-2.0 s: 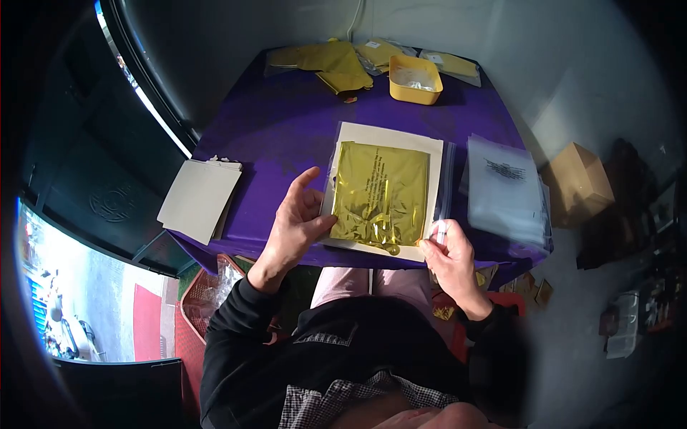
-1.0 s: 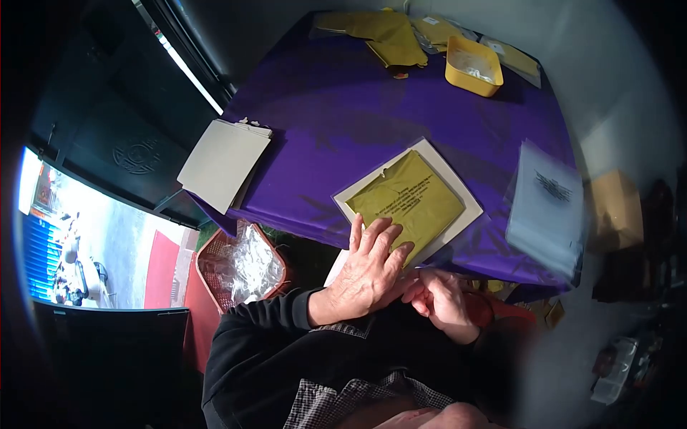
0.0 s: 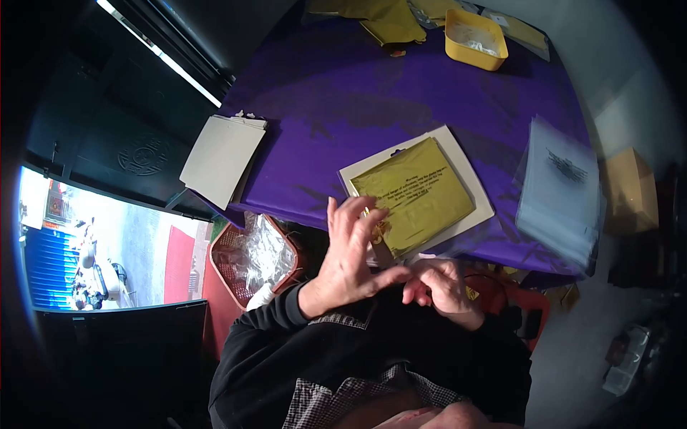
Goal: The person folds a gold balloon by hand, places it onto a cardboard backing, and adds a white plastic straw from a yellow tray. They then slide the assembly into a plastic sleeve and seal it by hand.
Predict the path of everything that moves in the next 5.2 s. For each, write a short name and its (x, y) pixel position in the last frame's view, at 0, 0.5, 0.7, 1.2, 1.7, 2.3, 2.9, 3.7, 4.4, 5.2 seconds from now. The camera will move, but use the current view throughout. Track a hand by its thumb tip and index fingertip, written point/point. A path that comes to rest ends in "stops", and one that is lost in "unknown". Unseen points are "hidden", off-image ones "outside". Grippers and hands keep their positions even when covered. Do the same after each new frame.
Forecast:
gold balloon on cardboard in a clear plastic sleeve: (414, 197) (433, 200) (420, 193) (422, 173) (420, 159) (413, 148) (414, 157) (413, 176) (414, 174) (407, 182)
white plastic straw: hidden hidden hidden hidden hidden hidden hidden (489, 194) (495, 180) (485, 204)
left hand: (402, 268)/(386, 212) (366, 230)/(387, 208) (382, 264)/(393, 241) (386, 206)/(400, 184) (389, 175)/(389, 157) (386, 171)/(386, 149) (397, 191)/(400, 156) (446, 205)/(447, 147) (442, 220)/(442, 153) (429, 224)/(445, 167)
right hand: (422, 263)/(404, 279) (472, 249)/(466, 255) (486, 218)/(482, 220) (528, 119)/(528, 118) (469, 33)/(464, 32) (466, 32)/(460, 27) (473, 8)/(477, 8) (512, 193)/(512, 194) (517, 176)/(515, 179) (501, 195)/(499, 198)

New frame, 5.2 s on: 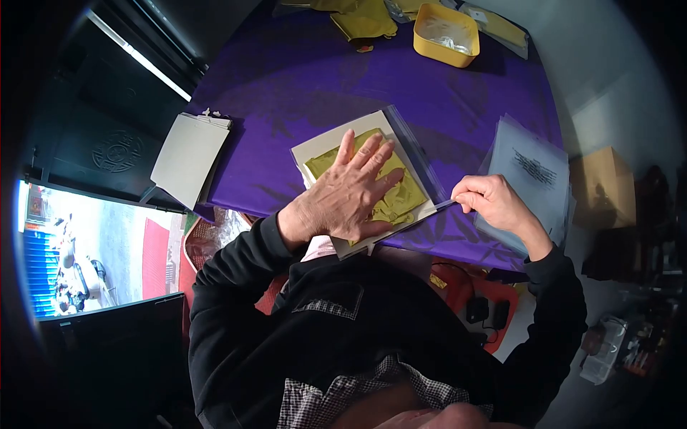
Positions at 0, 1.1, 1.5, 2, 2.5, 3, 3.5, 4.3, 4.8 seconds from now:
gold balloon on cardboard in a clear plastic sleeve: (364, 182) (362, 185) (363, 184) (362, 184) (363, 185) (362, 185) (362, 186) (341, 208) (338, 208)
white plastic straw: (443, 204) (426, 211) (430, 211) (426, 210) (430, 212) (427, 211) (425, 219) (374, 270) (365, 268)
left hand: (385, 223)/(402, 168) (378, 220)/(397, 161) (379, 224)/(398, 160) (375, 223)/(398, 164) (373, 220)/(397, 162) (382, 224)/(398, 164) (381, 231)/(401, 166) (306, 237)/(328, 235) (307, 241)/(328, 240)
right hand: (460, 195)/(458, 199) (444, 206)/(445, 207) (448, 204)/(448, 204) (446, 207)/(447, 208) (449, 204)/(451, 206) (444, 206)/(445, 208) (441, 220)/(443, 220) (388, 276)/(389, 275) (378, 276)/(377, 277)

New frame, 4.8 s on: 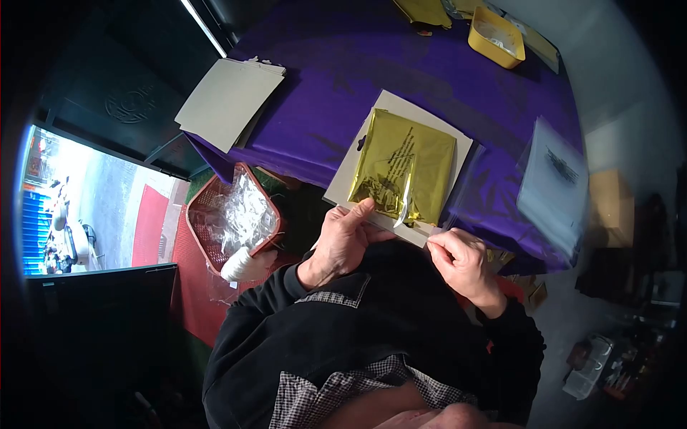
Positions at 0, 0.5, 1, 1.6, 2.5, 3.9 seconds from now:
left hand: (366, 197)/(384, 201) (373, 199)/(386, 199) (371, 202)/(384, 201) (371, 203)/(383, 201) (371, 204)/(381, 201) (392, 218)/(391, 202)

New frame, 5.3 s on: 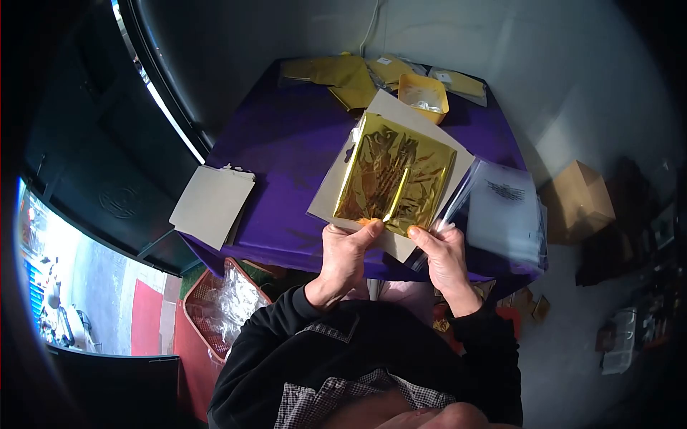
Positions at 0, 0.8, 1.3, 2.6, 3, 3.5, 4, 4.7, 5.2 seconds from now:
gold balloon on cardboard in a clear plastic sleeve: (394, 175) (393, 175) (368, 189) (365, 216) (366, 217) (374, 228) (369, 230) (375, 228) (376, 225)
white plastic straw: hidden (437, 221) (445, 227) (425, 246) (421, 247) (438, 236) (431, 235) (435, 213) hidden
left hand: (380, 224)/(377, 217) (384, 218)/(383, 206) (364, 224)/(362, 209) (348, 256)/(346, 237) (349, 261)/(348, 241) (353, 269)/(353, 250) (347, 270)/(347, 250) (359, 271)/(355, 251) (367, 267)/(363, 246)
right hand: (414, 228)/(411, 229) (408, 218)/(407, 226) (449, 242)/(442, 233) (432, 257)/(437, 261) (429, 257)/(434, 260) (439, 245)/(448, 241) (438, 260)/(439, 243) (447, 227)/(449, 238) (442, 225)/(427, 235)

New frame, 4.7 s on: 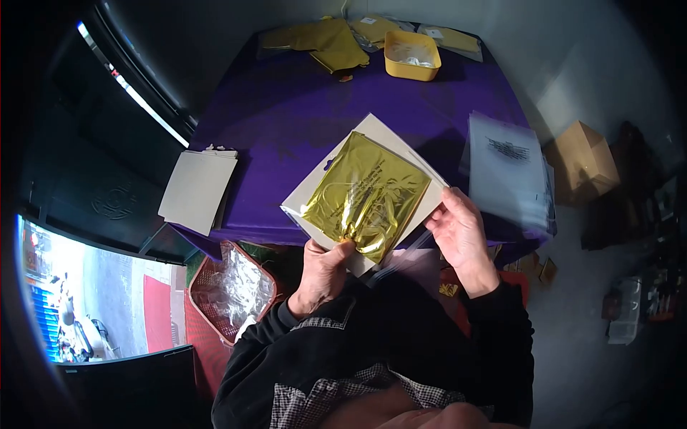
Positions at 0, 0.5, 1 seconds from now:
right hand: (447, 190)/(449, 202) (441, 189)/(425, 199) (399, 228)/(408, 230)

